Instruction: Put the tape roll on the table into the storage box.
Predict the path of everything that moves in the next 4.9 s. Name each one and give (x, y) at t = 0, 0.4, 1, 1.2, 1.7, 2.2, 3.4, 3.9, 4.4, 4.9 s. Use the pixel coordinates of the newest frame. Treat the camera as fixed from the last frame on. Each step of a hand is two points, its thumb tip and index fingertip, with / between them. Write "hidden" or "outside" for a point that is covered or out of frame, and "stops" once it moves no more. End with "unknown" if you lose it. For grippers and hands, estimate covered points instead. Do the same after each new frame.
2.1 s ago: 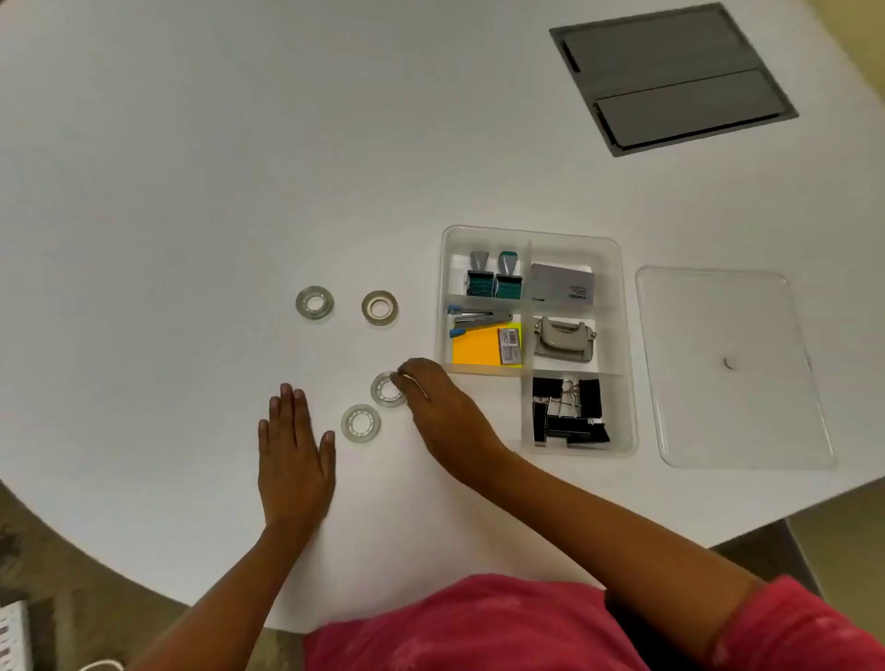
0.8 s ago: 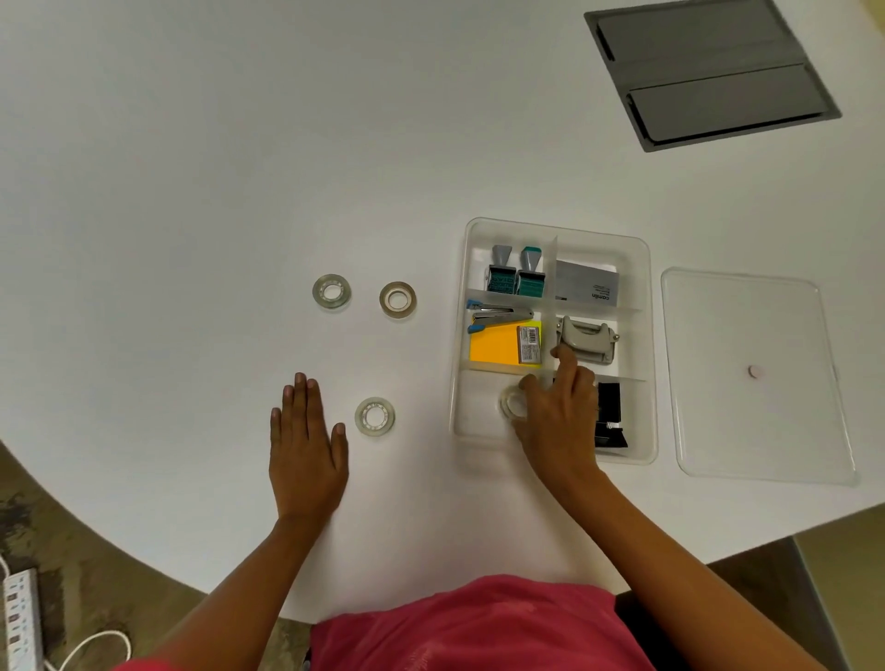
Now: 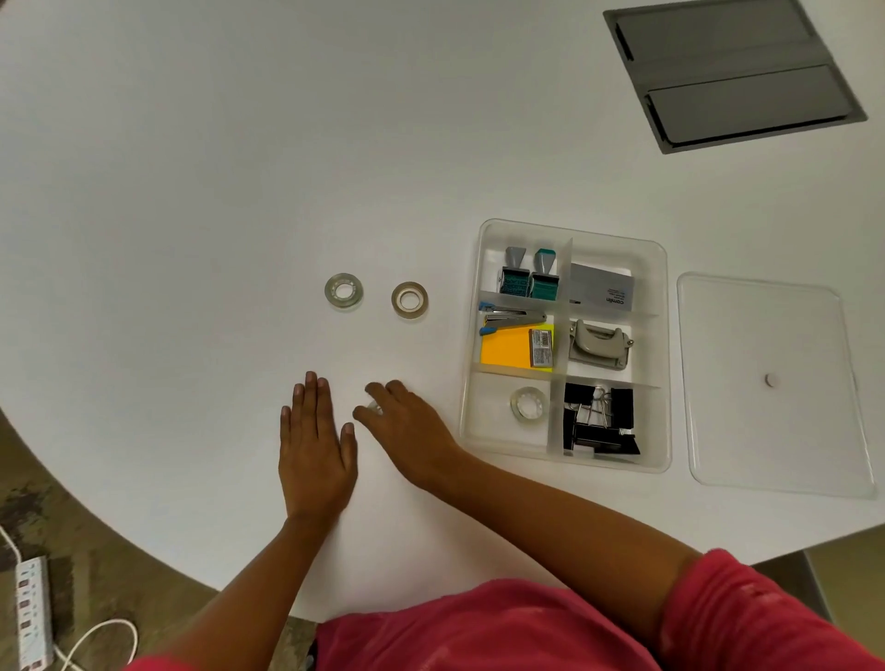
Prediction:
clear tape roll: (380, 411) (429, 395) (491, 416) (484, 414) stops
greenish clear tape roll: (343, 291) (343, 291) (343, 291) (343, 291) (343, 291) (343, 291) (343, 291) (341, 284) (377, 311) (497, 401)
right hand: (385, 427)/(358, 401) (420, 425)/(418, 377) (484, 432)/(484, 394) (486, 425)/(479, 390) (432, 324)/(416, 291) (424, 332)/(400, 291) (476, 366)/(486, 346) (360, 313)/(325, 271) (386, 325)/(362, 289) (486, 421)/(493, 379)

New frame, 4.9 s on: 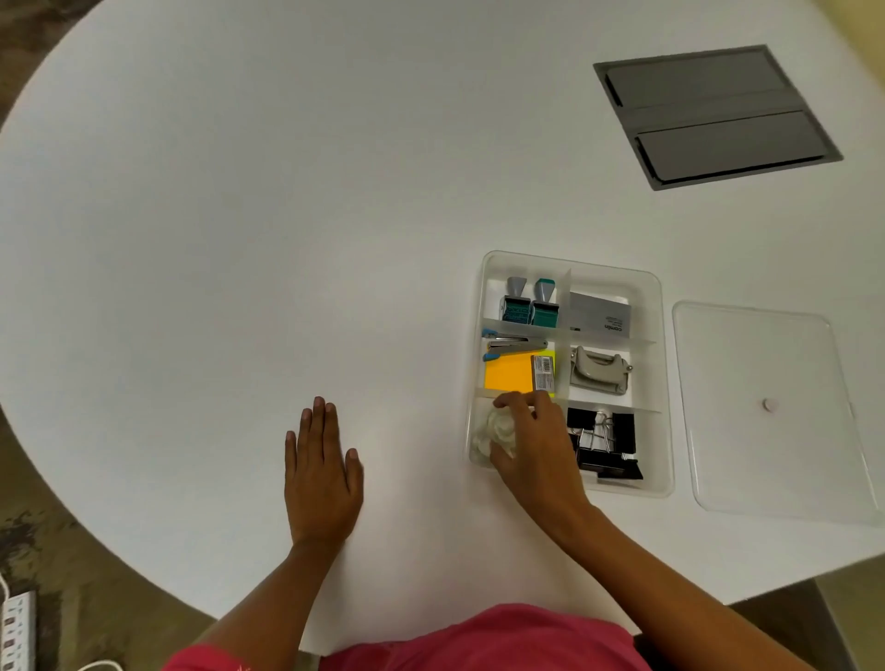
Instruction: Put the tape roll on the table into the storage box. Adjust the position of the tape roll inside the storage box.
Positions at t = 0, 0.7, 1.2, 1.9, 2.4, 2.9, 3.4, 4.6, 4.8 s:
brownish tape roll: hidden (519, 444) (521, 445) (529, 439) (539, 426) (538, 425) (538, 422) hidden hidden
greenish clear tape roll: (502, 425) (495, 419) (495, 419) (495, 419) (495, 419) (495, 419) (495, 419) (496, 430) (494, 444)
left hand: (344, 453)/(323, 409) (349, 449)/(328, 409) (476, 438)/(470, 409) (471, 429)/(471, 423) stops
right hand: (491, 445)/(498, 404) (540, 445)/(522, 414) (548, 453)/(559, 442) (543, 435)/(552, 428) (554, 435)/(563, 427) (533, 456)/(551, 438) (548, 420)/(548, 408) (518, 444)/(518, 441) (512, 447)/(516, 441)

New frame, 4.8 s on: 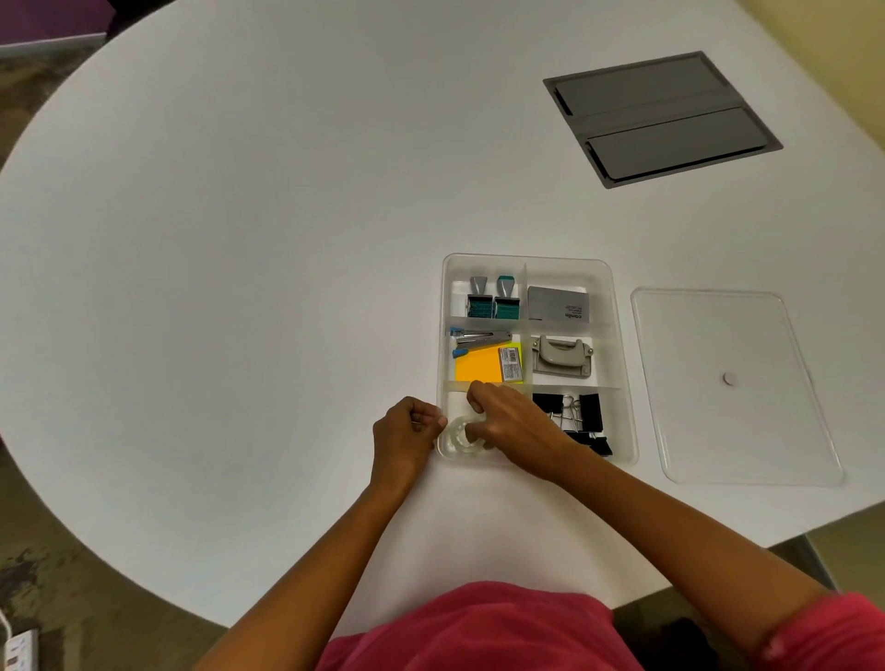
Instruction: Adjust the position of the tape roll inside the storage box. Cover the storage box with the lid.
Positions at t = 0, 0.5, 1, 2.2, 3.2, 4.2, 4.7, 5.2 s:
clear tape roll: (460, 441) (460, 435) (468, 411) (468, 410) hidden hidden hidden hidden
greenish clear tape roll: (463, 432) (462, 430) (469, 406) stops
clear plastic lid: (729, 378) (729, 378) (729, 378) (729, 378) (729, 378) (738, 386) (741, 400) (718, 345)
left hand: (440, 415)/(434, 411) (440, 415)/(433, 412) (441, 413)/(435, 412) (440, 412)/(434, 412) (441, 413)/(436, 414) (438, 435)/(437, 443) stops
right hand: (480, 433)/(483, 427) (484, 444)/(484, 433) (490, 418)/(492, 414) (485, 428)/(491, 417) (464, 429)/(467, 394) (668, 460)/(677, 461) (676, 470)/(674, 472) (702, 441)/(698, 451)

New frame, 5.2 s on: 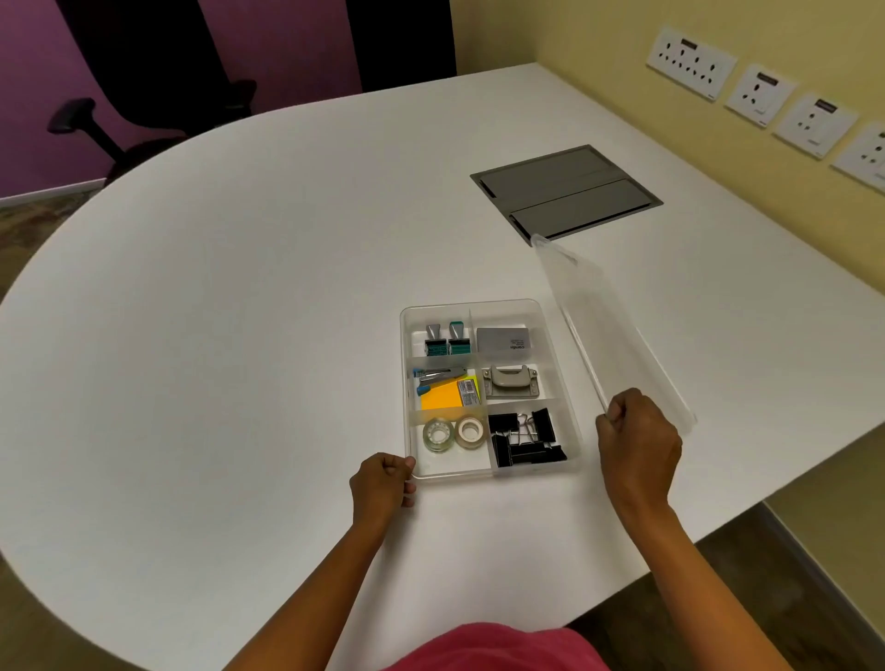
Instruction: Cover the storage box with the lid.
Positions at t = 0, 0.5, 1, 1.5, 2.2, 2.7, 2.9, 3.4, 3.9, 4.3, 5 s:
clear plastic lid: (608, 336) (507, 299) (481, 366) (482, 373) stops
left hand: (409, 457)/(407, 470) (409, 459)/(408, 472) (409, 466)/(412, 476) (410, 463)/(414, 475) (420, 472)/(417, 476) (418, 479)/(419, 483) (424, 469)/(409, 482) (412, 390)/(412, 395) (408, 371)/(404, 369) (404, 324)/(405, 335) (408, 312)/(402, 326)
right hand: (619, 418)/(614, 423) (590, 373)/(625, 420) (559, 404)/(586, 429) (565, 422)/(586, 425) (576, 452)/(577, 454) (577, 453)/(578, 455) (576, 453)/(583, 450) (538, 352)/(555, 362) (524, 302)/(535, 308) stops

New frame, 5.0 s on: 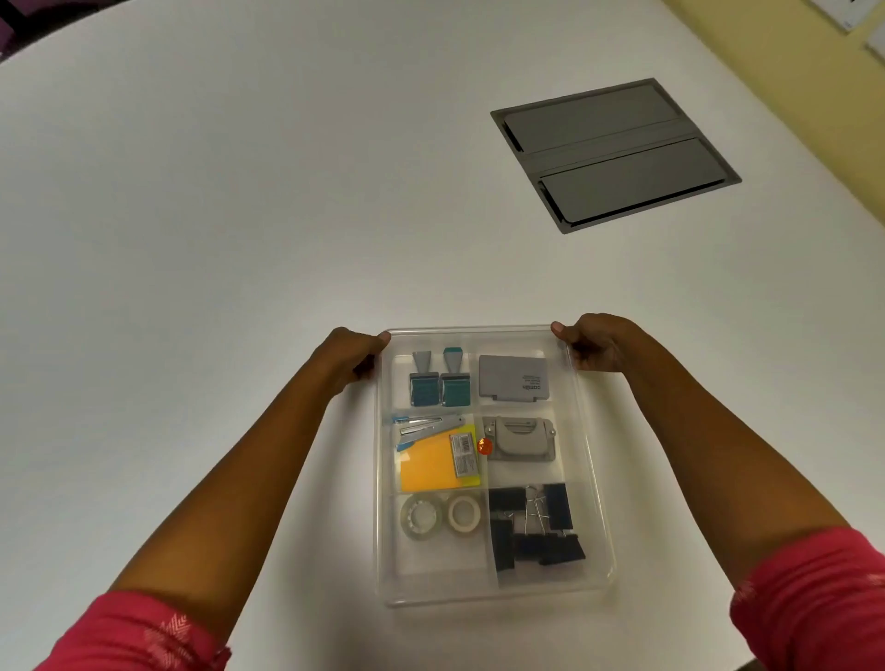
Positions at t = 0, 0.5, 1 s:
left hand: (389, 334)/(380, 351) (395, 341)/(365, 325) (442, 455)/(400, 404)
right hand: (549, 332)/(561, 340) (555, 326)/(568, 334) (538, 441)/(576, 391)

